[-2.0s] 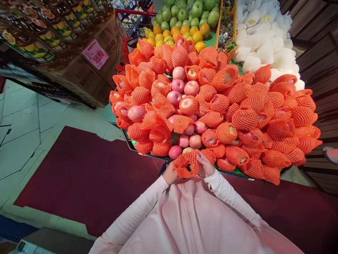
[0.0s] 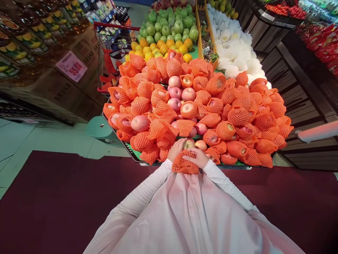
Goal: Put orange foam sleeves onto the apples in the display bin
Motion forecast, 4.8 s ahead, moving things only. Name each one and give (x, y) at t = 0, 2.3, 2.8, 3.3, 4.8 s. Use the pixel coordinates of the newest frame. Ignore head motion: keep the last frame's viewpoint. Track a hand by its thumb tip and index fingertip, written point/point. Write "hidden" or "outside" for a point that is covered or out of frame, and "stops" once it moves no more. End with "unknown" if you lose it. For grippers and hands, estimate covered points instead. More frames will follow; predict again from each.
orange foam sleeve: (185, 163) (199, 149) (198, 158) (184, 165) (184, 154)
yellow-green apple: (189, 145) (195, 148) (194, 155) (183, 164) (185, 150)
left hand: (186, 150)/(187, 139) (184, 146)/(182, 149) (181, 153)/(183, 156) (170, 164)/(167, 164) (171, 142)/(187, 144)

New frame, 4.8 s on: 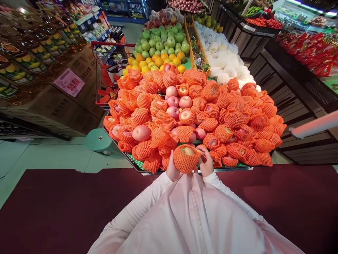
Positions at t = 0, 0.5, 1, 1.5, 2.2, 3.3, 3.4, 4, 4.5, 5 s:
orange foam sleeve: (186, 159) (193, 158) (200, 157) (217, 157) (198, 162) (193, 161) stops
yellow-green apple: (187, 155) (194, 156) (200, 157) (217, 157) (199, 162) (194, 161) stops
red apple: hidden hidden hidden (187, 160) (184, 161) (177, 155) (180, 155) (189, 166) (201, 147) (196, 148)
left hand: (173, 149)/(189, 149) (185, 154)/(195, 152) (197, 167)/(194, 152) (191, 167)/(190, 156) (184, 169)/(187, 154) (177, 162)/(173, 147) (184, 167)/(175, 148) (193, 179)/(188, 156) (160, 153)/(159, 145) (160, 145)/(156, 136)
right hand: (195, 154)/(197, 148) (191, 164)/(199, 145) (199, 163)/(198, 147) (226, 155)/(219, 151) (194, 168)/(198, 153) (191, 165)/(192, 151) (191, 166)/(191, 151) (187, 177)/(188, 156) (197, 153)/(204, 139) (191, 154)/(197, 137)

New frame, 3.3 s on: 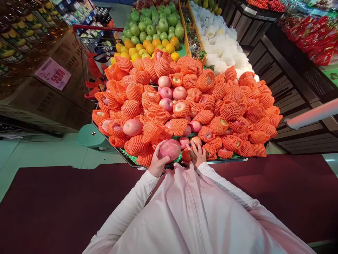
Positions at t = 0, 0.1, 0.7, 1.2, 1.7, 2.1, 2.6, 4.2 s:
red apple: (171, 150) (173, 149) (184, 160) (196, 140) (191, 141) stops
orange foam sleeve: (178, 126) (178, 126) (178, 126) (178, 126) (178, 126) (180, 125) (188, 151) (202, 174)
left hand: (170, 157)/(166, 142) (178, 161)/(169, 142) (187, 173)/(182, 150) (153, 147)/(151, 139) (153, 140)/(148, 130) (151, 140)/(146, 130) (185, 162)/(186, 153) (200, 171)/(201, 173)
right hand: (187, 159)/(187, 145) (187, 159)/(187, 145) (182, 171)/(182, 150) (191, 147)/(199, 132) (186, 148)/(192, 131) (184, 129)/(182, 126) (190, 160)/(195, 151) (213, 161)/(202, 157)

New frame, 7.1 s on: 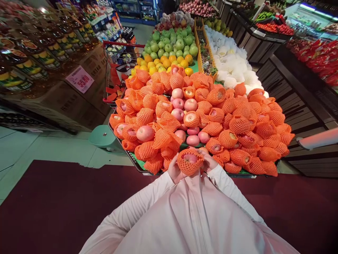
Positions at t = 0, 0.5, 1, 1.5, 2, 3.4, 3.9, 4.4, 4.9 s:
red apple: (190, 159) (186, 152) (193, 159) (201, 168) (206, 172) (234, 174) (232, 168) (194, 154) (185, 154)
orange foam sleeve: (190, 162) (186, 154) (193, 161) (201, 168) (206, 173) (235, 175) (232, 169) (194, 154) (185, 154)
pink-yellow apple: (192, 153) (192, 153) (192, 153) (192, 153) (192, 153) (193, 152) (189, 153) (180, 161) (175, 159)
left hand: (179, 153)/(191, 154) (177, 148)/(193, 150) (185, 156)/(197, 157) (194, 166)/(202, 164) (199, 168)/(206, 166) (189, 155)/(195, 150) (186, 159)/(190, 150) (180, 169)/(181, 158) (176, 169)/(170, 153)
right hand: (197, 155)/(195, 150) (233, 150)/(206, 145) (227, 162)/(209, 156) (208, 175)/(205, 171) (206, 189)/(212, 165) (230, 175)/(238, 165) (227, 169)/(234, 160) (190, 159)/(197, 144) (185, 157)/(187, 145)

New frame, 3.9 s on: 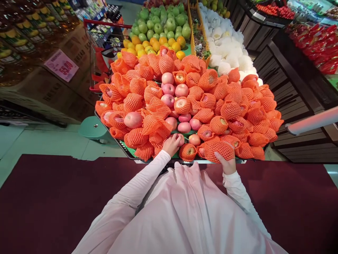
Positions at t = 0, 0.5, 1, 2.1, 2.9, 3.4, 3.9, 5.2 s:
red apple: (220, 151) (184, 139) (176, 141) stops
orange foam sleeve: (220, 151) (184, 139) (176, 141) stops
pink-yellow apple: (180, 140) (171, 147) (165, 145) (159, 148) (170, 154) (190, 149) (193, 144) (187, 137)
orange foam sleeve: (152, 125) (152, 125) (152, 125) (152, 125) (152, 125) (152, 125) (150, 140) (190, 161)
left hand: (177, 146)/(182, 137) (170, 155)/(171, 144) (166, 154)/(160, 140) (162, 159)/(153, 140) (172, 162)/(169, 147) (170, 148)/(171, 136) (155, 144)/(154, 136) (190, 166)/(186, 159)
right hand: (215, 152)/(223, 144) (180, 145)/(187, 130) (176, 144)/(178, 132) (183, 154)/(183, 148) (178, 160)/(177, 143) (187, 159)/(193, 141) (187, 151)/(194, 136) unknown

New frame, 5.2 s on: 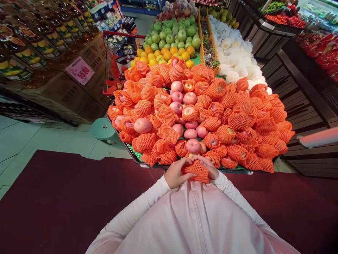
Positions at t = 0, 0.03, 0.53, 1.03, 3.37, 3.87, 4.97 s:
pink-yellow apple: (193, 146) (193, 146) (193, 146) (193, 146) (198, 175) (204, 175) (193, 146)
orange foam sleeve: (196, 171) (196, 171) (199, 174) (195, 155) (198, 174) (203, 175) (193, 147)
left hand: (197, 176)/(192, 168) (197, 177)/(192, 171) (194, 178)/(196, 171) (189, 150)/(186, 150) (196, 175)/(193, 163) (208, 176)/(201, 164) (169, 161)/(171, 157)

